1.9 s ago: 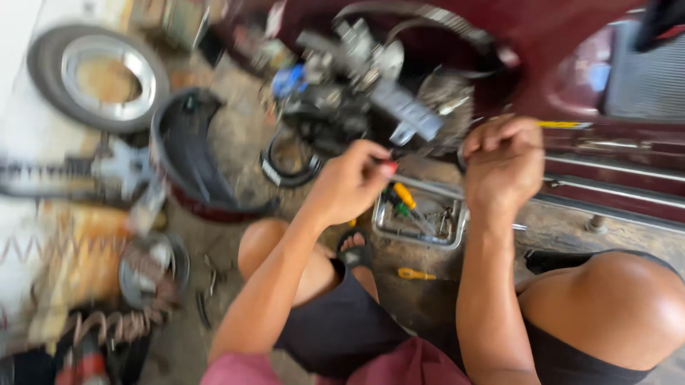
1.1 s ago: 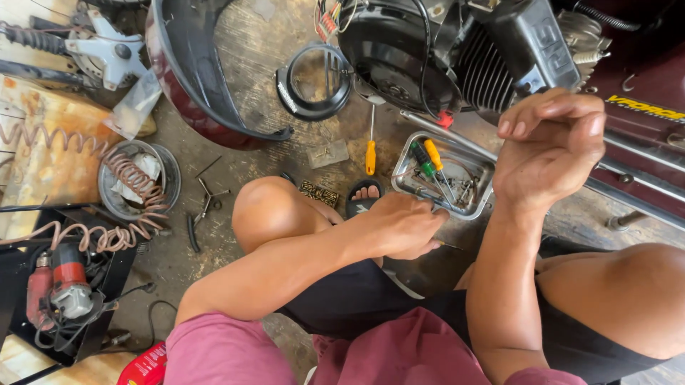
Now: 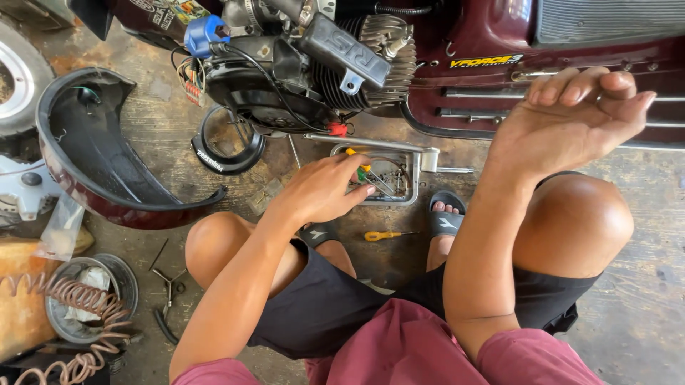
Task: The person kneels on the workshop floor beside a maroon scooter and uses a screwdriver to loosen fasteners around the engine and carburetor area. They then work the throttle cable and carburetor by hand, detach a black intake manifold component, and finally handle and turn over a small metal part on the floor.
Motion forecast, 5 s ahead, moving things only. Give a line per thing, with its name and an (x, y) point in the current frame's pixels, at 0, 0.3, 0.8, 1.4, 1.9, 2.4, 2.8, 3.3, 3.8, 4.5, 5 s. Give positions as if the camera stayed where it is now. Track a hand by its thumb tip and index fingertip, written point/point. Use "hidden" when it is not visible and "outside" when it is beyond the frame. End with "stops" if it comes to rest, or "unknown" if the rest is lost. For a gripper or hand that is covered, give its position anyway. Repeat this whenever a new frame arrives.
thin throttle cable: hidden hidden hidden hidden (441, 104) (435, 88) (429, 87) (424, 89) (416, 87) hidden hidden
left hand: (368, 189)/(363, 163) (371, 187)/(368, 161) (374, 183)/(371, 157) (369, 178)/(364, 148) (347, 170)/(349, 138) (348, 171)/(349, 140) (347, 168)/(350, 137) (349, 174)/(347, 147) (334, 180)/(336, 152) (274, 167)/(275, 165) (324, 185)/(322, 177)
right hand: (654, 108)/(609, 85) (650, 106)/(605, 87) (611, 88)/(608, 81) (577, 83)/(580, 76) (532, 80)/(537, 69) (525, 81)/(526, 67) (511, 75)/(505, 63) (489, 81)/(483, 71) (480, 81)/(476, 75) (382, 186)/(382, 190) (423, 170)/(435, 162)

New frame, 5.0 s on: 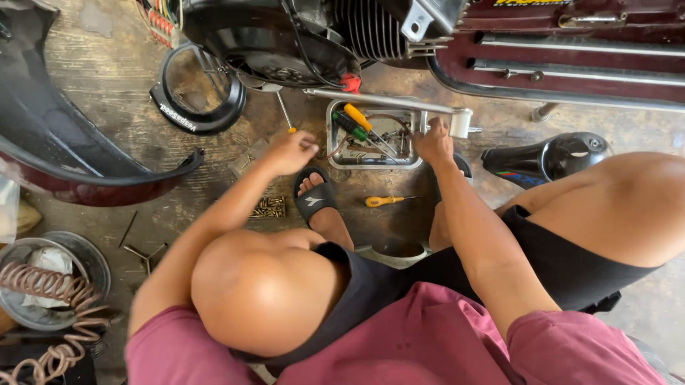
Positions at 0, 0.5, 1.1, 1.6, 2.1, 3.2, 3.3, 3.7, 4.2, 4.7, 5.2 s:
metal tray with screwdrivers and small parts: (375, 136) (375, 138) (329, 150) (253, 226) (230, 309) (235, 322) stops
clear plastic lid: (246, 160) (246, 160) (246, 160) (246, 160) (246, 160) (235, 190) (252, 178) (273, 157) stops
small plastic box of brass jets: (268, 207) (268, 207) (268, 207) (268, 207) (268, 207) (268, 207) (268, 207) (272, 219) (257, 208) (241, 213) (215, 220)
left hand: (316, 150)/(312, 142) (339, 145)/(327, 143) (288, 172)/(282, 172) (243, 272)/(239, 272) (256, 348)/(255, 352) (239, 240)/(230, 235) (267, 226)/(246, 212) (261, 212)/(264, 202) (277, 208)/(260, 197) (291, 210)/(258, 194) (275, 185)/(255, 180)
right hand: (417, 133)/(430, 124) (420, 139)/(430, 132) (376, 134)/(383, 126) (272, 189)/(270, 175) (225, 271)/(203, 263) (212, 216)/(206, 210) (236, 191)/(229, 187) (268, 157)/(261, 155) (271, 160)/(262, 156) (271, 160)/(268, 155) (273, 160)/(271, 154)

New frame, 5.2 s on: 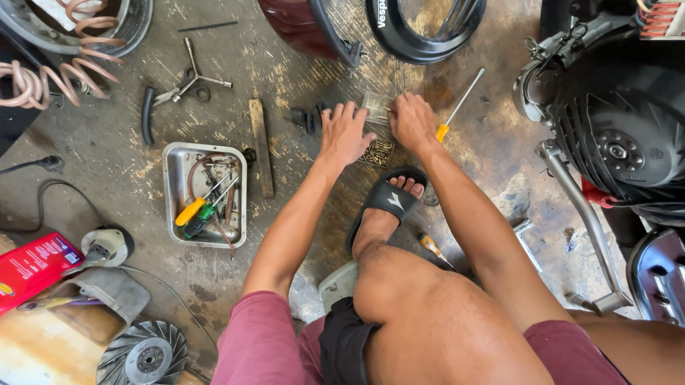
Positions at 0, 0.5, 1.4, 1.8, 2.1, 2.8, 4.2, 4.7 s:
left hand: (372, 137)/(366, 114) (375, 113)/(376, 111) (364, 109)/(371, 104) (363, 110)/(372, 103) (361, 109)/(368, 100) (344, 108)/(351, 101) stops
right hand: (391, 117)/(398, 112) (390, 118)/(396, 112) (390, 121)/(394, 112) (391, 121)/(395, 113) (389, 138)/(389, 131) (372, 153)/(374, 143) (352, 151)/(355, 144) (351, 156)/(357, 149)

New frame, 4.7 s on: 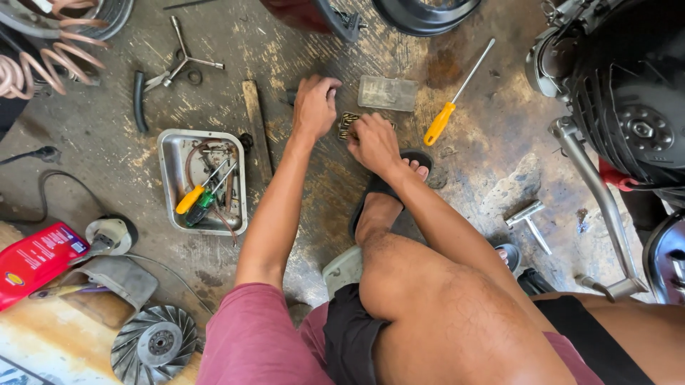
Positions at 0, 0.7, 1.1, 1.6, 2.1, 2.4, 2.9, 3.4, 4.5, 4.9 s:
clear plastic lid: (387, 93) (382, 84) (364, 109) (364, 124) (363, 126) (369, 111) (377, 114) (370, 122) stops
small plastic box of brass jets: (349, 126) (365, 126) (361, 131) (364, 132) (363, 131) (359, 128) (374, 133) stops
left hand: (332, 92)/(340, 86) (337, 139)/(342, 102) (343, 101)/(347, 105) (344, 122)/(341, 109) (343, 117)/(343, 107) (340, 112)/(339, 102) (351, 115)/(368, 99) (357, 127)/(355, 105) (353, 146)/(355, 112) (358, 141)/(351, 117)
right hand: (349, 142)/(354, 134) (391, 104)/(398, 64) (374, 124)/(378, 94) (376, 146)/(377, 106) (377, 150)/(376, 113) (377, 140)/(389, 102) (395, 125)/(395, 69) (384, 145)/(386, 106) (383, 152)/(388, 117) (381, 146)/(388, 120)

